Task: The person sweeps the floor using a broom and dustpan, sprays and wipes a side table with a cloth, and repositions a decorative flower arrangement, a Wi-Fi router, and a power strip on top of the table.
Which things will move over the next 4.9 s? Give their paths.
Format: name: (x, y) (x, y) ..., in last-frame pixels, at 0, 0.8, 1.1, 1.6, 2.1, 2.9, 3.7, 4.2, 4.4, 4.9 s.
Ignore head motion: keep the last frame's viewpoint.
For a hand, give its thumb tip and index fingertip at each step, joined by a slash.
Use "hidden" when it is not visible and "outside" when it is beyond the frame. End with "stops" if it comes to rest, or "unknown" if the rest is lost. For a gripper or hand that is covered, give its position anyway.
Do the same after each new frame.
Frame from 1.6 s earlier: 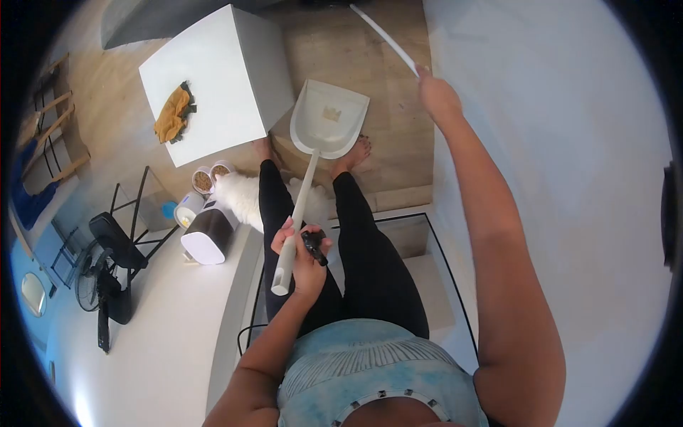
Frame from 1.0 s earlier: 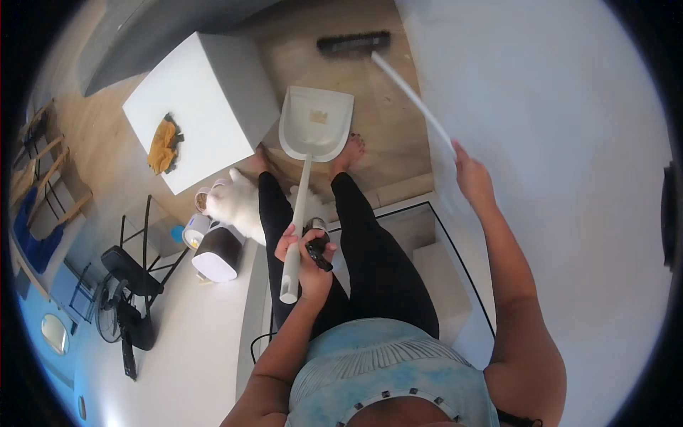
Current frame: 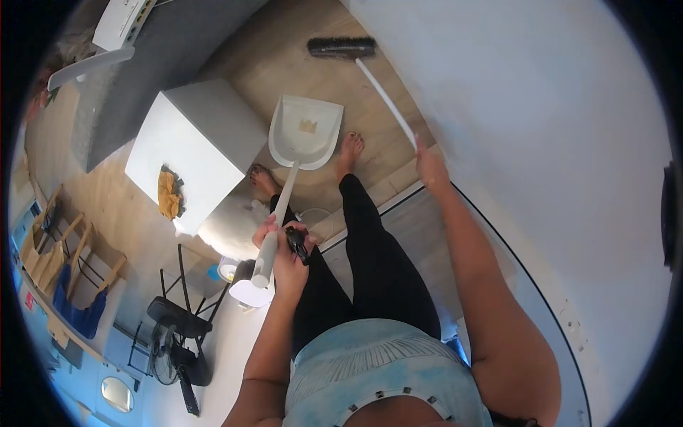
white-handled broom with black bristles: (384, 96) (354, 178) (384, 147) (355, 163) (349, 154) (317, 119) (328, 210) (425, 193) (411, 209) (345, 250)
white long-handled dustpan: (304, 137) (303, 139) (302, 137) (301, 137) (301, 142) (296, 180) (277, 191) (272, 188) stops
brown spray bottle with black trigger: (296, 240) (301, 250) (294, 251) (294, 250) (302, 254) (290, 294) (271, 304) (254, 303) (247, 314) (244, 311)
left hand: (310, 232)/(297, 225) (311, 260)/(305, 240) (300, 260)/(296, 243) (301, 259)/(297, 242) (306, 258)/(296, 240) (296, 285)/(286, 283) (270, 304)/(262, 293) (256, 302)/(249, 296) (250, 309)/(241, 304) (248, 309)/(238, 302)
right hand: (419, 146)/(418, 132) (362, 222)/(367, 209) (388, 198)/(390, 185) (376, 214)/(379, 204) (393, 198)/(392, 182) (363, 148)/(369, 137) (360, 241)/(359, 232) (429, 227)/(430, 227) (410, 242)/(413, 242) (355, 284)/(360, 278)

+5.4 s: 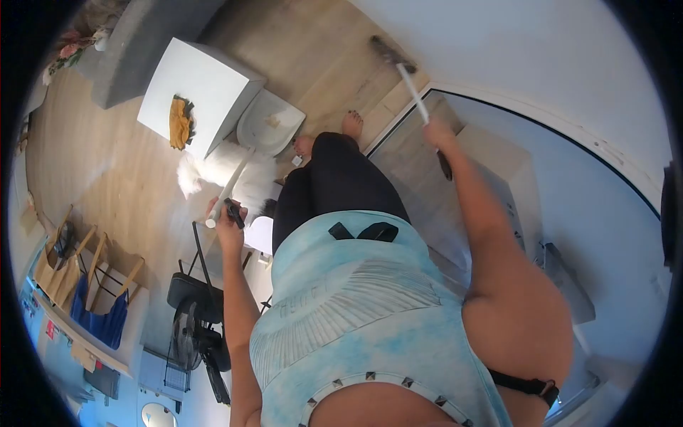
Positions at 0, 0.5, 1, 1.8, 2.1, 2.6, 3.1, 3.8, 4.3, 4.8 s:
white-handled broom with black bristles: (414, 94) (354, 133) (363, 112) (451, 63) (452, 61) outside stops
brown spray bottle with black trigger: (237, 213) (240, 217) (232, 258) (234, 292) (196, 270) (153, 191) (177, 158) (175, 158) (165, 117) (201, 33)
white side table: (198, 96) (198, 96) (198, 96) (198, 96) (198, 96) (198, 96) (198, 96) (195, 92) (196, 38) outside
left hand: (244, 205)/(238, 202) (247, 212)/(237, 204) (241, 252)/(231, 246) (205, 297)/(210, 298) (164, 283)/(168, 280) (125, 168)/(129, 170) (164, 139)/(165, 139) (163, 140)/(166, 136) (154, 97)/(160, 88) (188, 13)/(194, 10)
right hand: (422, 122)/(425, 121) (374, 150)/(379, 154) (431, 104)/(430, 98) (507, 49)/(502, 42) (507, 51)/(500, 43) (370, 30)/(370, 24) (212, 52)/(219, 50) (202, 53)/(215, 51) outside outside

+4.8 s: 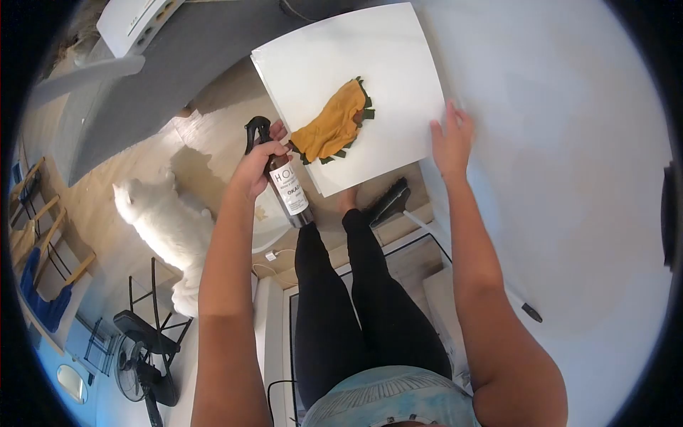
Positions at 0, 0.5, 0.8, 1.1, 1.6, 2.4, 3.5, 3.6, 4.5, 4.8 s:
brown spray bottle with black trigger: (286, 184) (297, 181) (294, 179) (294, 179) (389, 185) (466, 133) stops
left hand: (285, 144)/(285, 122) (294, 144)/(296, 120) (293, 140)/(294, 117) (294, 143)/(293, 121) (445, 191)/(461, 151) (366, 202)/(350, 171) (324, 211)/(310, 191) (315, 209)/(300, 190) (54, 115)/(48, 115) (76, 73)/(68, 72)
right hand: (435, 121)/(453, 103) (433, 140)/(426, 137) (435, 136)/(429, 133) (434, 138)/(427, 136) (382, 212)/(399, 181) (443, 135)/(469, 122) (432, 171)/(450, 165) (416, 186)/(422, 182) (301, 235)/(304, 224) (236, 139)/(245, 136)

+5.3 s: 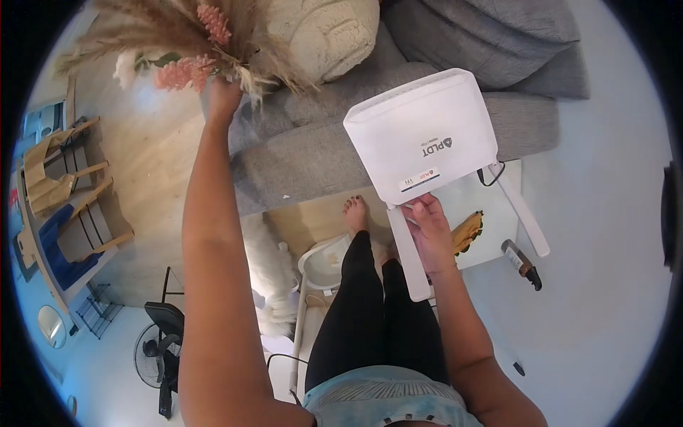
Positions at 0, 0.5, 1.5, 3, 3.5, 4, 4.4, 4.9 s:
white vase with flowers and pampas grass: (213, 62) (80, 182) (577, 275) (532, 227) (546, 251) stops
white PLDT Wi-Fi router: (422, 136) (422, 136) (422, 136) (422, 136) (422, 136) (422, 136) (297, 205) (300, 240)
left hand: (240, 75)/(234, 69) (125, 161)/(105, 146) (556, 261)/(565, 248) (517, 233)/(514, 230) (469, 252)/(470, 242) (300, 227)/(295, 226) (296, 206)/(289, 209) (294, 233)/(300, 235)
right hand: (420, 200)/(415, 190) (432, 262)/(429, 254) (466, 314)/(468, 303) (479, 269)/(494, 256) (456, 281)/(459, 271) (350, 215)/(350, 210) (309, 194)/(310, 184) (313, 227)/(314, 215)

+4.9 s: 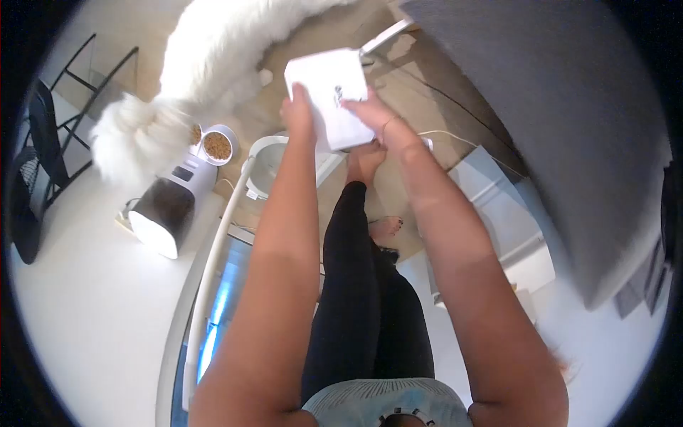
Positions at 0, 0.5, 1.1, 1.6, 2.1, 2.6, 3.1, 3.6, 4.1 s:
yellow cloth with green fringe: (500, 302) (500, 302) (500, 302) (507, 303) (445, 342) (504, 342) (496, 325) (497, 318) (493, 324)
white PLDT Wi-Fi router: (331, 98) (339, 225) (497, 308) (515, 295) (495, 319) (499, 316) (506, 312) (509, 302) (508, 303)
left hand: (300, 80)/(298, 92) (297, 223)/(308, 203) (489, 330)/(490, 275) (522, 301)/(516, 264) (497, 322)/(496, 291) (505, 311)/(499, 284) (515, 292)/(509, 280) (497, 278)/(505, 264) (460, 291)/(475, 280)
right hand: (341, 99)/(353, 87) (362, 243)/(392, 208) (485, 379)/(517, 367) (482, 302)/(501, 296) (479, 315)/(469, 308) (516, 336)/(521, 324) (505, 319)/(507, 309) (509, 315)/(511, 303) (499, 330)/(503, 320)

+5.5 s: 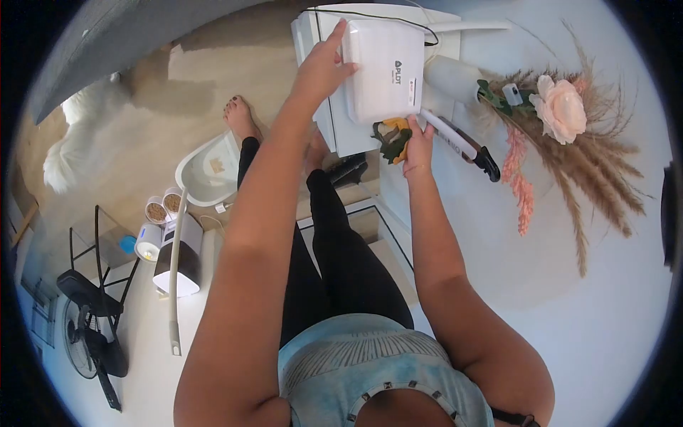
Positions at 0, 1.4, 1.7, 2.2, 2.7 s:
yellow cloth with green fringe: (394, 139) (129, 148) (198, 114) (337, 65) (325, 67)
white PLDT Wi-Fi router: (384, 70) (375, 59) (375, 59) (386, 64) (383, 61)
left hand: (349, 64)/(337, 22) (104, 143)/(121, 113) (213, 73)/(210, 74) (353, 50)/(337, 22) (342, 34)/(332, 11)
right hand: (413, 114)/(425, 109) (142, 147)/(139, 117) (403, 50)/(403, 52) (430, 39)/(428, 53) (427, 34)/(421, 46)

